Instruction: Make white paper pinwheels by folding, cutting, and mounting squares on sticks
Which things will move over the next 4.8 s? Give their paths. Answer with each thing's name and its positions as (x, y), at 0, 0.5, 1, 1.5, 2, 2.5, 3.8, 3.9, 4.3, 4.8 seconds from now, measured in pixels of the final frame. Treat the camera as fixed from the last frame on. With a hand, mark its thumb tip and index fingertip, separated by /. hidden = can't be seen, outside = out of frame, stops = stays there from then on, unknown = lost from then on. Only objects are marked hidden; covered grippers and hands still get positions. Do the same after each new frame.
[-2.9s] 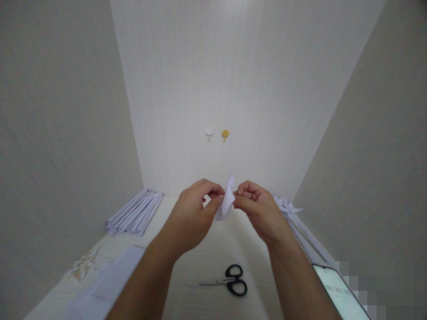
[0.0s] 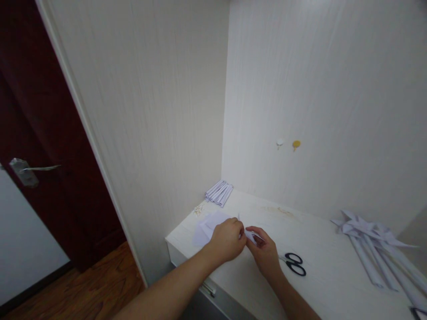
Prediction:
white paper pinwheel head: (248, 234) (246, 232) (250, 230) (258, 226) (257, 226) (257, 226) (250, 241) (250, 243) (248, 239) (242, 250)
rolled white paper stick: hidden hidden hidden hidden hidden hidden (191, 266) (189, 270) (188, 281) outside
left hand: (242, 234)/(243, 236) (242, 234)/(243, 237) (247, 232)/(246, 231) (227, 194)/(226, 190) (228, 191)/(225, 188) (231, 191)/(229, 187) (220, 247)/(212, 248) (221, 249)/(213, 250) (220, 260)/(217, 254) (227, 302)/(233, 297)
right hand: (243, 237)/(245, 231) (244, 235)/(246, 231) (250, 232)/(251, 229) (259, 227)/(259, 226) (260, 226)/(261, 226) (261, 227)/(260, 227) (254, 242)/(255, 238) (254, 242)/(255, 239) (250, 240)/(252, 239) (242, 248)/(244, 246)

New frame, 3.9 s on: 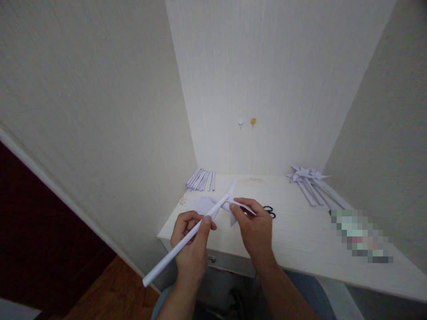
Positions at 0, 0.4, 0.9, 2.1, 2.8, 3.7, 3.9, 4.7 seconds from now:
white paper pinwheel head: (230, 205) (228, 203) (225, 213) (214, 239) (224, 243) (217, 231) (221, 235) (235, 246)
rolled white paper stick: (186, 240) (188, 247) (214, 265) (203, 267) (203, 262) (210, 253) (212, 248) (221, 253)
left hand: (208, 216)/(202, 220) (209, 223)/(206, 221) (222, 250)/(224, 243) (206, 278)/(203, 251) (206, 264)/(205, 252) (209, 239)/(206, 237) (211, 244)/(208, 241) (225, 250)/(224, 245)
right hand: (232, 203)/(233, 202) (229, 203)/(231, 202) (224, 211)/(226, 210) (217, 247)/(218, 242) (222, 256)/(227, 249) (244, 234)/(228, 226) (224, 234)/(224, 233) (234, 247)/(235, 244)

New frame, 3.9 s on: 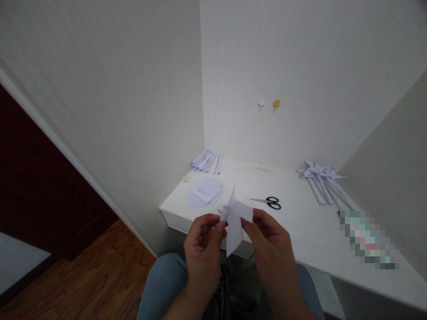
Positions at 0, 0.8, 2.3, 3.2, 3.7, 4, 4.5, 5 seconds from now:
white paper pinwheel head: (235, 216) (251, 230) (249, 236) stops
rolled white paper stick: (221, 228) (233, 235) (235, 258) (227, 258) (227, 256) (230, 246) (230, 246) (222, 265)
left hand: (221, 223)/(217, 220) (236, 232)/(238, 227) (239, 235)/(235, 229) (237, 232)/(231, 228) (237, 232)/(232, 231) (236, 231)/(232, 232) (233, 232)/(231, 231) (237, 229)/(236, 224)
right hand: (239, 216)/(237, 215) (250, 231)/(251, 227) (246, 241)/(248, 234) (247, 235)/(239, 236) (245, 235)/(239, 236) (243, 239)/(237, 233) (246, 236)/(237, 235) (247, 237)/(241, 233)

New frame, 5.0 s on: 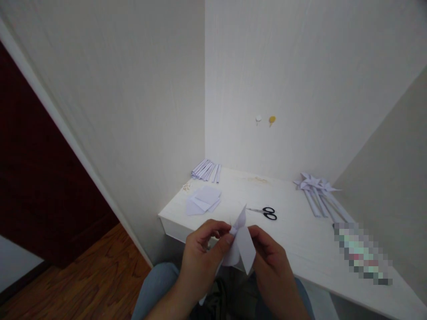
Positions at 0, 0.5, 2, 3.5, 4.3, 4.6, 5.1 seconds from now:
white paper pinwheel head: (241, 239) (241, 244) (242, 244) (241, 249) (239, 247) (240, 246) (244, 244)
rolled white paper stick: (217, 268) (222, 254) (214, 251) (212, 252) (202, 249) (203, 250) (213, 245)
left hand: (232, 235)/(231, 230) (231, 238)/(231, 236) (227, 240)/(227, 243) (225, 244)/(233, 235) (222, 245)/(230, 235) (224, 243)/(232, 233) (229, 243)/(236, 235)
right hand: (240, 242)/(235, 239) (241, 245)/(237, 247) (239, 245)/(239, 245) (239, 248)/(240, 255) (237, 250)/(240, 256) (238, 249)/(242, 254) (242, 251)/(240, 243)

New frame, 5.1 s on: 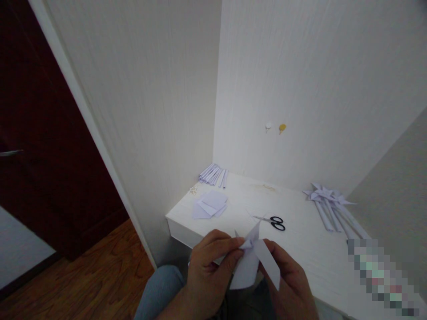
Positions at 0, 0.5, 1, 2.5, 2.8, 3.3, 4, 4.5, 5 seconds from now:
white paper pinwheel head: (254, 254) (256, 261) (254, 261) (251, 273) (252, 274) (252, 273) stops
rolled white paper stick: (223, 252) (224, 258) (225, 255) (232, 263) (234, 264) (235, 263) (236, 260) stops
left hand: (239, 251)/(247, 245) (239, 251)/(246, 249) (240, 252)/(244, 249) (234, 265)/(240, 257) (236, 265)/(241, 258) (237, 264)/(242, 258) (236, 262)/(241, 255) (235, 261)/(241, 253) (236, 260)/(244, 254)
right hand: (253, 261)/(250, 252) (252, 264)/(252, 262) (256, 259)/(255, 267) (253, 270)/(255, 285) (253, 275)/(254, 283) (253, 272)/(254, 282) (254, 267)/(253, 280) stops

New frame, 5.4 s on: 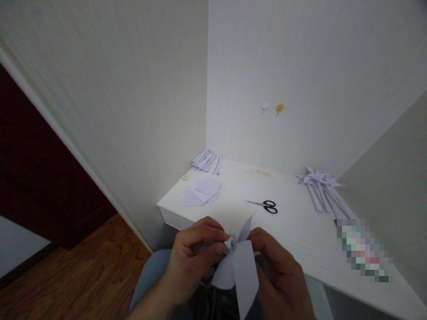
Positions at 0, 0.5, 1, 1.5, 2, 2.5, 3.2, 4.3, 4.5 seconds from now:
white paper pinwheel head: (240, 255) (242, 216) (242, 217) (240, 216) (238, 216) (239, 216) (240, 216) (246, 206) (243, 204)
rolled white paper stick: (225, 246) (221, 232) (224, 232) (218, 236) (217, 236) (219, 235) (219, 237) (229, 231) (229, 243)
left hand: (227, 246)/(232, 241) (236, 213)/(238, 216) (237, 213)/(239, 217) (237, 213)/(237, 217) (234, 215)/(234, 217) (236, 214)/(235, 217) (236, 213)/(235, 218) (236, 219)/(239, 214) (237, 222)/(241, 217)
right hand: (240, 253)/(241, 263) (243, 219)/(242, 225) (242, 222)/(241, 226) (240, 218)/(240, 225) (238, 219)/(238, 226) (238, 217)/(239, 225) (239, 218)/(238, 223) (246, 210)/(245, 215) (244, 208)/(243, 214)

